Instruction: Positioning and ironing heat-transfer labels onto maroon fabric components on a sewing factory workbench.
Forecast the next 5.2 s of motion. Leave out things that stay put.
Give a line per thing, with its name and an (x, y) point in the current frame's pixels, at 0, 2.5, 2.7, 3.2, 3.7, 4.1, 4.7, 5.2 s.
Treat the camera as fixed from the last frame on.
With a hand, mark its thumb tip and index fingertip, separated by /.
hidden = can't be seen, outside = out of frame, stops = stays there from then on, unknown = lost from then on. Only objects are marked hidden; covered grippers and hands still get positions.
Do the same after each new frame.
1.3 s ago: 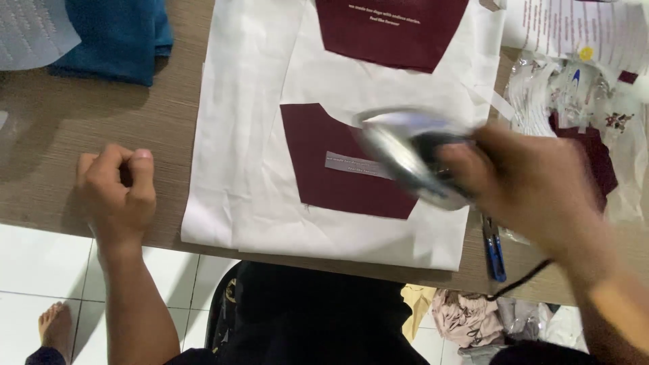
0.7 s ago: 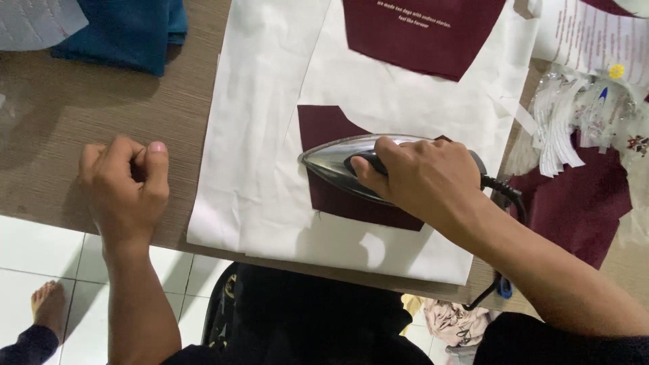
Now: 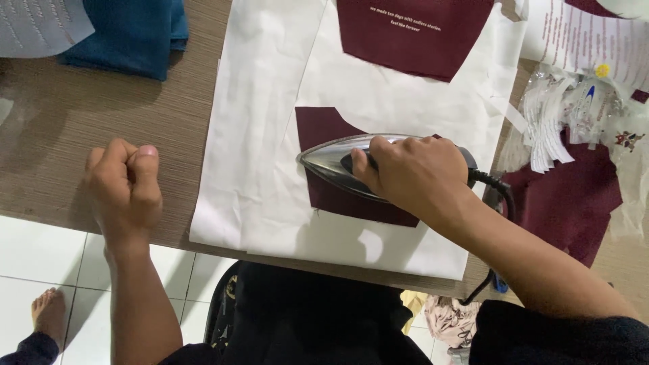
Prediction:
steel and black electric iron: (388, 168) hidden (633, 276) stops
left hand: (145, 152)/(141, 180) (148, 155)/(146, 178) (153, 154)/(148, 166) (154, 151)/(148, 127) (141, 152)/(133, 147) (263, 162)/(261, 140) (330, 199)/(325, 183) (326, 189)/(321, 166)

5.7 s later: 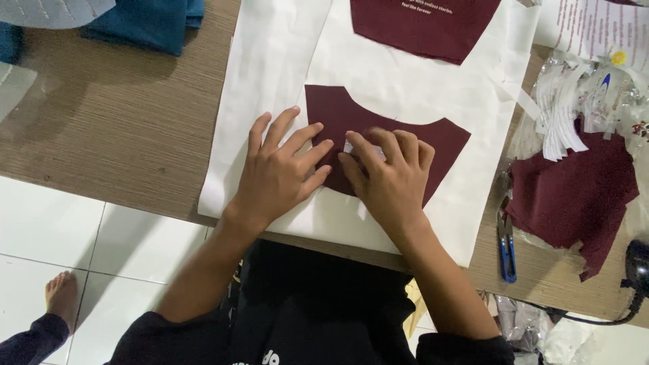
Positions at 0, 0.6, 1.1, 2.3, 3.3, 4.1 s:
left hand: (329, 167)/(329, 145) (330, 168)/(340, 141) (331, 179)/(355, 151) (329, 191)/(345, 163) (351, 189)/(365, 164) (322, 183)/(330, 165)
right hand: (343, 157)/(351, 134) (341, 192)/(367, 137) (346, 200)/(376, 147) (399, 203)/(422, 162) (383, 164)/(385, 157) (355, 144)/(358, 147)

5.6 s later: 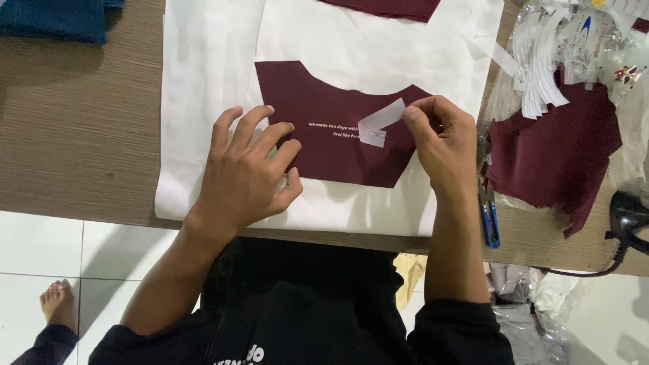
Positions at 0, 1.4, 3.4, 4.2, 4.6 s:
steel and black electric iron: (630, 218) (630, 218) (602, 137) (352, 126) (355, 125)
left hand: (293, 164)/(291, 149) (307, 156)/(295, 113) (133, 124)/(101, 97) (137, 116)/(102, 95) (135, 116)/(101, 95)
right hand: (409, 112)/(406, 121) (419, 142)/(427, 111) (622, 128)/(610, 140) (348, 114)/(399, 135) (351, 113)/(400, 137)

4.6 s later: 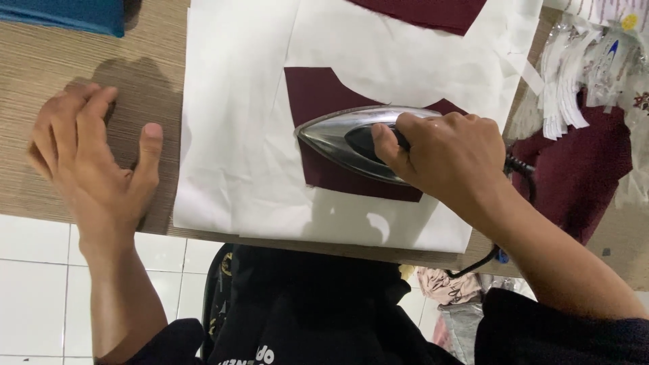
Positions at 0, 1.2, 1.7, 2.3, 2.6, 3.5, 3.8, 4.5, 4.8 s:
steel and black electric iron: (390, 145) hidden hidden (621, 247) stops
maroon fabric yoke piece: (362, 177) (362, 177) (362, 177) (362, 177) (383, 156) outside outside stops
maroon fabric yoke piece: (576, 172) (576, 172) (576, 172) (576, 172) (576, 172) (576, 172) (576, 172) (576, 172) (590, 177)
left hand: (153, 122)/(113, 95) (170, 124)/(136, 99) (177, 123)/(140, 97) (286, 112)/(267, 63) (324, 91)/(314, 66) outside outside (237, 183)/(202, 138) (325, 214)/(311, 164)

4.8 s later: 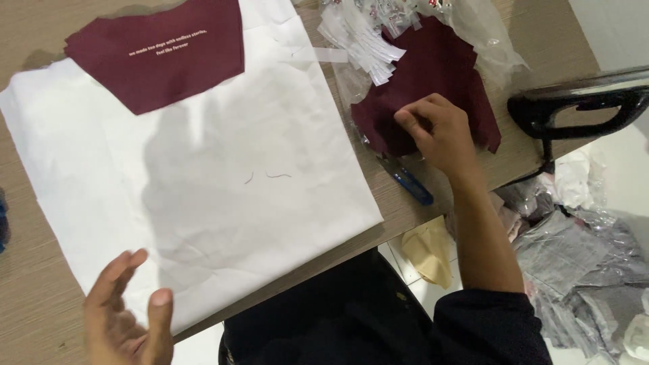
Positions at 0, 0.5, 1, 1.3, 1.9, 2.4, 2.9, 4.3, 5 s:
maroon fabric yoke piece: (424, 93) (284, 211) (272, 220) (247, 252) (230, 203) stops
left hand: (164, 289)/(124, 262) (184, 238)/(184, 204) (204, 247)/(205, 233) (159, 307)/(128, 267) (147, 214)/(126, 187) (238, 278)/(201, 237) (236, 276)/(197, 237) (219, 256)/(185, 228) (218, 259)/(182, 210)
right hand: (398, 115)/(399, 118) (287, 180)/(281, 171) (295, 182)/(293, 174) (331, 220)/(331, 196) (288, 165)/(285, 150) (285, 226)/(275, 189) (288, 200)/(275, 166) (355, 70)/(367, 49) (374, 31)/(381, 40)

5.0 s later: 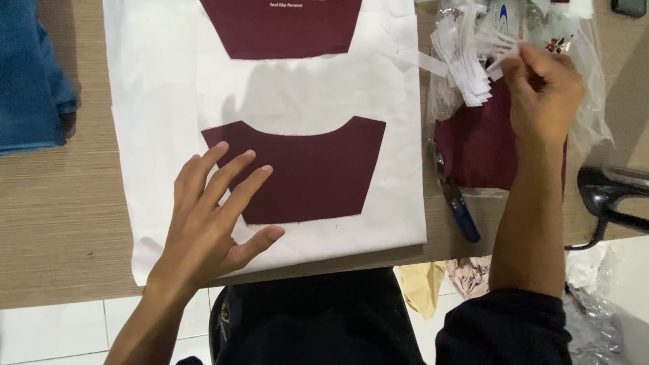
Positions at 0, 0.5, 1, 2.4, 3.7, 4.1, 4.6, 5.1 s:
translucent heat-transfer label strip: (497, 56) (482, 84) hidden (331, 175) (286, 175) (288, 177) (294, 178) (298, 177)
left hand: (284, 229)/(268, 171) (283, 231)/(262, 169) (302, 241)/(295, 186) (266, 207)/(251, 176) (296, 241)/(264, 199) (301, 225)/(266, 185) (304, 221)/(271, 184) (302, 219)/(274, 184)
right hand: (506, 60)/(501, 71) (485, 87)/(495, 83) (437, 132)/(445, 139) (365, 185)/(371, 181) (318, 172)/(320, 171) (321, 174)/(324, 171) (327, 174)/(331, 172) (349, 175)/(355, 170)

